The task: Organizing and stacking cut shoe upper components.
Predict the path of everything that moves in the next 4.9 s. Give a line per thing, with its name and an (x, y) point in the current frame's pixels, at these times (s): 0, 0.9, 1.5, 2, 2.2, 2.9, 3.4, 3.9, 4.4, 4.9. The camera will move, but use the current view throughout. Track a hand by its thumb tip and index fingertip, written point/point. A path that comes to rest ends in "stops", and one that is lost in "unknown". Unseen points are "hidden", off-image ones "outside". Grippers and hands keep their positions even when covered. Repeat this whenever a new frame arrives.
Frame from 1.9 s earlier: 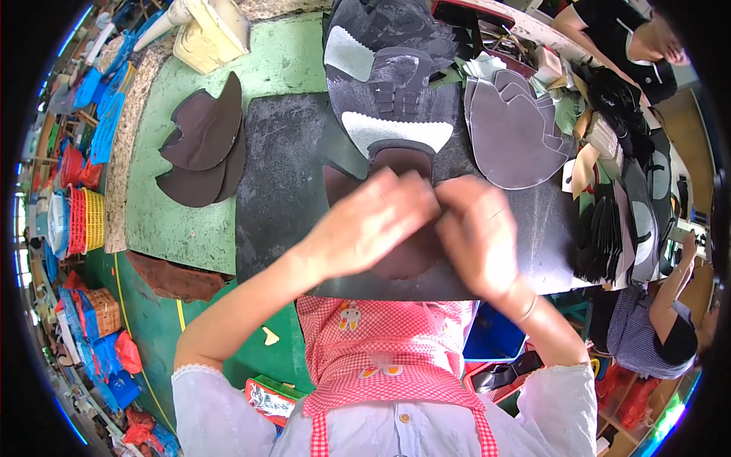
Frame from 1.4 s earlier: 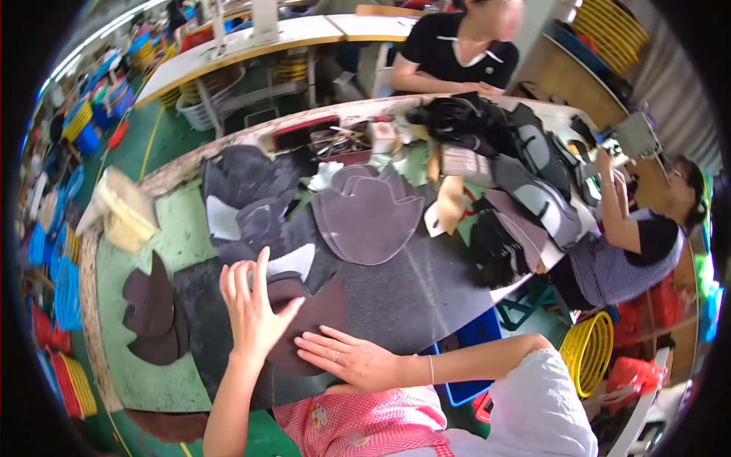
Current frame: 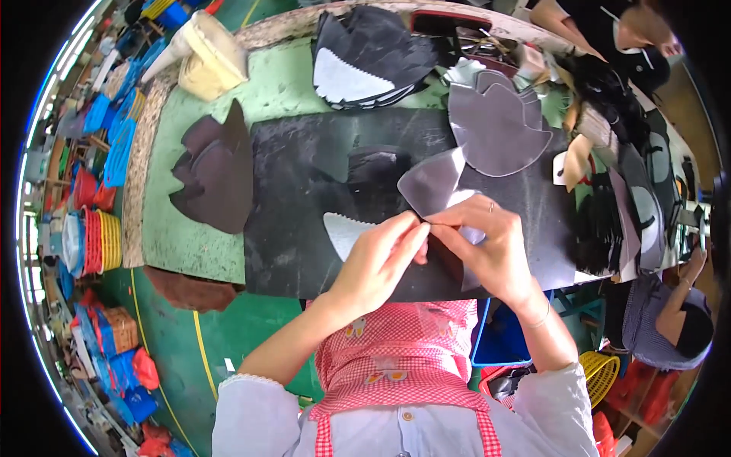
brown shoe lining piece: (443, 206) (435, 228) (440, 255) (453, 259) (462, 260) (473, 281) (458, 269) (465, 260) (387, 297) (362, 242)
clear plastic backing film: hidden hidden hidden (442, 235) (466, 227) (518, 214) (530, 253) (571, 309) hidden hidden
left hand: (416, 238)/(410, 246) (426, 272)/(426, 275) (422, 251)/(415, 264) (429, 247)/(436, 244) (434, 229)/(432, 243) (450, 208)/(443, 234) (427, 198)/(445, 209) (450, 314)/(445, 299) (360, 274)/(359, 255) (332, 232)/(338, 216)
right hand: (446, 225)/(443, 209) (446, 261)/(439, 252) (444, 258)/(437, 259) (469, 218)/(477, 223) (471, 220)/(478, 198) (476, 226)/(480, 228) (507, 220)/(498, 225) (512, 230)/(451, 241) (426, 267)/(418, 265) (403, 215)/(411, 186)

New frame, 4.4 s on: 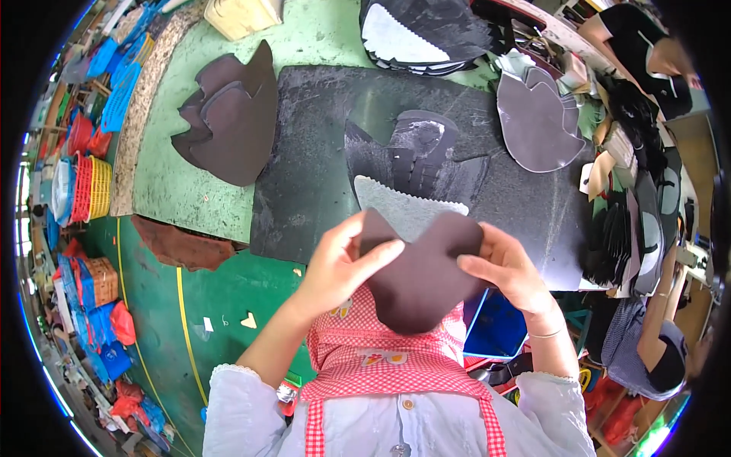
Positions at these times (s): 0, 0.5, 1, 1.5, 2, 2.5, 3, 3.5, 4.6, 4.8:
brown shoe lining piece: (419, 272) (402, 208) (411, 210) (409, 189) (414, 186) (417, 172) (265, 123) (226, 110) stops
black shoe upper with white toe patch: (415, 171) (415, 171) (415, 171) (415, 171) (415, 171) (436, 110) (216, 63) (222, 66) stops
brown shoe lining piece: (535, 126) (535, 126) (535, 126) (535, 126) (535, 126) (535, 126) (535, 126) (540, 130) (491, 202) (493, 208)
left hand: (396, 243)/(397, 223) (377, 193)/(384, 177) (363, 180)/(358, 178) (359, 164)/(348, 166) (442, 275)/(473, 235) (430, 171)/(420, 96) (253, 68)/(244, 77) (361, 65)/(376, 23) (467, 225)/(452, 238) (462, 234)/(454, 244)
right hand: (468, 246)/(456, 243) (449, 188)/(457, 161) (454, 195)/(462, 200) (445, 167)/(463, 169) (487, 180)/(497, 160) (422, 271)/(429, 205) (477, 235)/(466, 228) (526, 164)/(527, 154) (484, 234)/(476, 220) (485, 242)/(479, 227)

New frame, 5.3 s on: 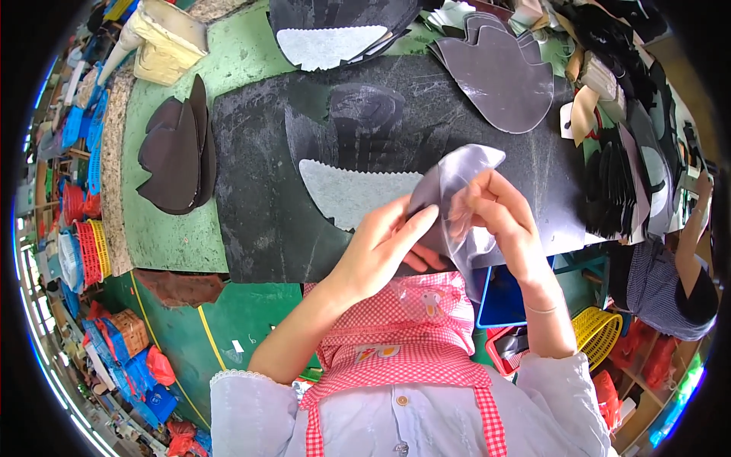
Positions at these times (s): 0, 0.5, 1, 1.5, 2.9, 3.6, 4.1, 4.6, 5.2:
brown shoe lining piece: (455, 211) (449, 233) (461, 229) (332, 208) (329, 167) (355, 167) (367, 168) (367, 182) (369, 191)
black shoe upper with white toe patch: (361, 151) (361, 151) (361, 151) (361, 151) (361, 151) (361, 151) (369, 88) (369, 107) (366, 105)
clear plastic backing film: (466, 211) (455, 200) (464, 168) (550, 308) hidden hidden hidden hidden hidden
left hand: (437, 216)/(435, 224) (433, 197)/(424, 211) (441, 183)/(449, 186) (302, 166)/(332, 167) (293, 143)/(278, 117) (414, 256)/(431, 192) (367, 151)/(360, 95) (386, 114)/(364, 106) (374, 117)/(359, 117)
right hand: (464, 210)/(463, 211) (472, 176)/(485, 174) (469, 177)/(472, 189) (536, 290)/(529, 265) (382, 143)/(410, 141) (449, 141)/(458, 128) (403, 225)/(415, 141) (438, 161)/(444, 131) (431, 112)/(437, 149)

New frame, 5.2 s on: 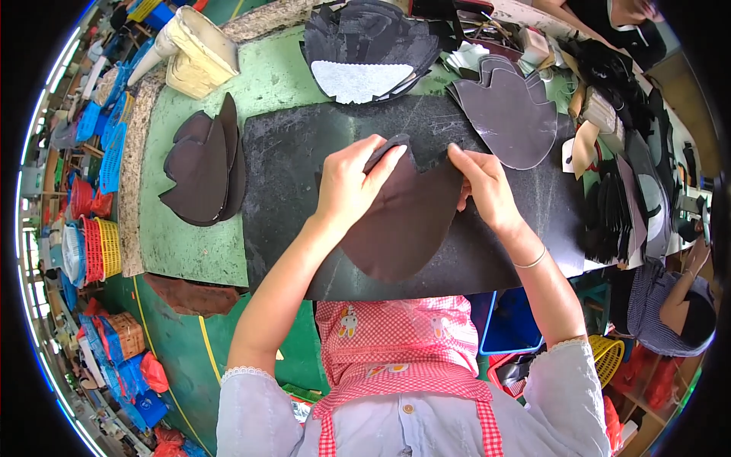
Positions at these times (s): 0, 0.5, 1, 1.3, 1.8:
brown shoe lining piece: (397, 217) (211, 167) stops
black shoe upper with white toe patch: (395, 142) (290, 125) (199, 122) stops
brown shoe lining piece: (507, 119) (512, 115) (509, 118) (425, 172) (439, 180)
black shoe upper with white toe patch: (368, 53) (368, 53) (381, 177) (367, 187) (367, 187)
left hand: (399, 152)/(385, 151) (261, 116)/(236, 86) (408, 224)/(415, 208) (440, 226)/(433, 227) (441, 243)/(430, 241)
right hand: (448, 150)/(452, 183) (513, 160)/(516, 149) (503, 162)/(506, 153) (455, 219)/(450, 207) (463, 244)/(450, 225)

